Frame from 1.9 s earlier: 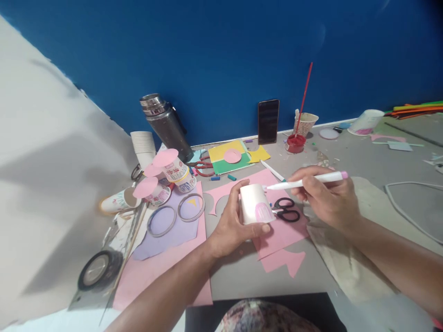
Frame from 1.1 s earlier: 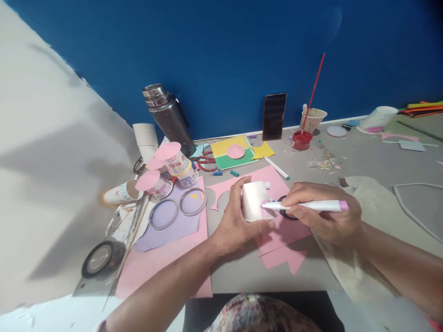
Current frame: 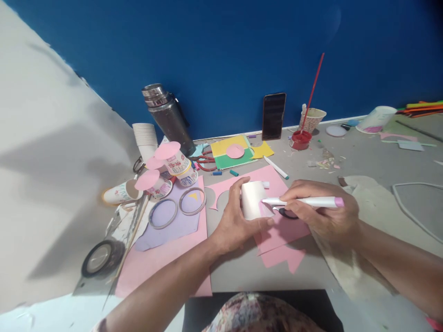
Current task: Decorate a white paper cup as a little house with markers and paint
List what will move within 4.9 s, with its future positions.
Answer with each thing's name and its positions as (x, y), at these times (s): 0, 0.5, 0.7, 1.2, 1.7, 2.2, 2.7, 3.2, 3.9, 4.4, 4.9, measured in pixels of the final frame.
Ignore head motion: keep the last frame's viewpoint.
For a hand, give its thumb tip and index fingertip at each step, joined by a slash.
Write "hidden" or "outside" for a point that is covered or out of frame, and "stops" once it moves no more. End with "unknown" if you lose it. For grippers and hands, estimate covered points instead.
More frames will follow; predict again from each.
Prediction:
white paper cup with a pink door drawing: (255, 200) (256, 201) (256, 200) (260, 199) (265, 201) (272, 203) (274, 203) (263, 196) (223, 167) (225, 168) (219, 166)
white marker with pink end: (302, 201) (303, 205) (317, 193) (321, 179) (299, 182) (293, 184) (293, 173) (299, 171) (276, 170) (267, 171) (267, 171)
white marker with blue end: hidden hidden hidden hidden hidden hidden hidden hidden (254, 193) (255, 194) (259, 186)
left hand: (278, 223)/(250, 180) (276, 223)/(250, 180) (277, 223)/(251, 180) (272, 222)/(259, 180) (272, 226)/(262, 176) (283, 233)/(263, 183) (278, 228)/(263, 185) (265, 215)/(254, 180) (233, 178)/(210, 160) (234, 179)/(212, 160) (229, 173)/(208, 160)
right hand: (287, 200)/(284, 208) (287, 206)/(282, 213) (295, 194)/(287, 195) (292, 181)/(283, 175) (280, 184)/(270, 173) (278, 184)/(268, 176) (282, 178)/(274, 164) (286, 171)/(278, 166) (273, 188)/(263, 174) (260, 199)/(266, 201) (266, 190)/(269, 194)

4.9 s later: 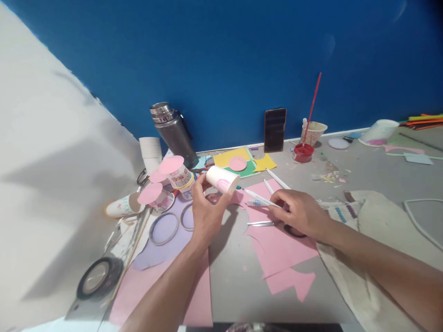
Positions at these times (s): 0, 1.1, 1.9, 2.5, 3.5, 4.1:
white paper cup with a pink door drawing: (222, 180) (236, 189) (230, 186) (223, 182) (239, 190) (248, 198)
white marker with blue end: (263, 200) (293, 182) (271, 195) (270, 199) (282, 192) (297, 186)
left hand: (232, 188)/(212, 174) (243, 203)/(229, 179) (238, 197)/(221, 177) (232, 193)/(213, 174) (241, 206)/(230, 179) (244, 219)/(241, 182)
right hand: (270, 205)/(274, 209) (292, 183)/(290, 182) (273, 208)/(264, 200) (271, 209)/(265, 207) (280, 196)/(274, 192) (295, 186)/(294, 186)

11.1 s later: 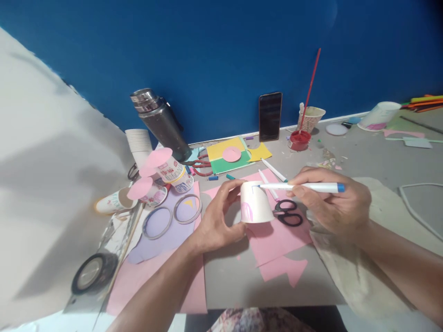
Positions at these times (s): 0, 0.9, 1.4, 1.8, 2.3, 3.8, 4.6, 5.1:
white marker with blue end: (301, 186) (304, 188) (303, 191) (300, 195) (302, 193) (304, 191) (304, 196) (305, 190)
right hand: (293, 187)/(291, 189) (294, 188)/(292, 191) (294, 190)/(292, 195) (289, 196)/(287, 200) (292, 192)/(292, 198) (294, 189)/(294, 196) (295, 193)/(294, 203) (298, 188)/(293, 192)

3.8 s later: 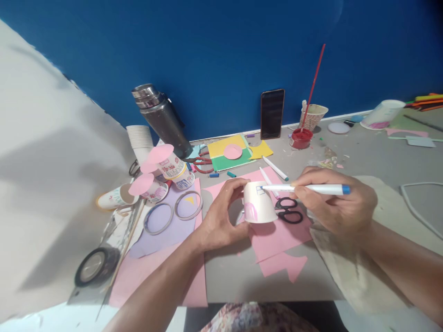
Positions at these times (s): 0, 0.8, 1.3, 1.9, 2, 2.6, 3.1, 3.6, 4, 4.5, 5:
white marker with blue end: (305, 188) (305, 193) (307, 187) (310, 186) (309, 186) (309, 187) (306, 188) (311, 186) stops

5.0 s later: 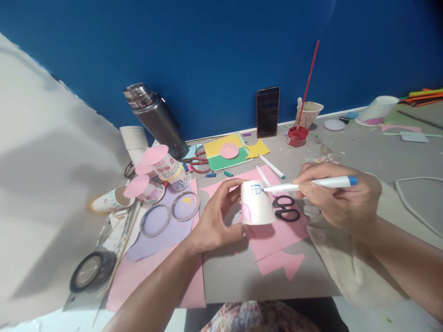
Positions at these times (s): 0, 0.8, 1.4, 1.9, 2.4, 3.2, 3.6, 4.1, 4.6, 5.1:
white marker with blue end: (309, 184) (309, 183) (309, 183) (309, 186) (309, 186) (301, 189) (302, 193) (302, 193) (305, 191) (307, 188)
right hand: (298, 184)/(295, 190) (300, 182)/(295, 187) (300, 181)/(296, 189) (299, 183)/(296, 190) (299, 184)/(296, 191) (291, 188)/(289, 197) (292, 191)/(289, 201) (293, 192)/(291, 202) (294, 190)/(292, 199) (295, 186)/(292, 195)

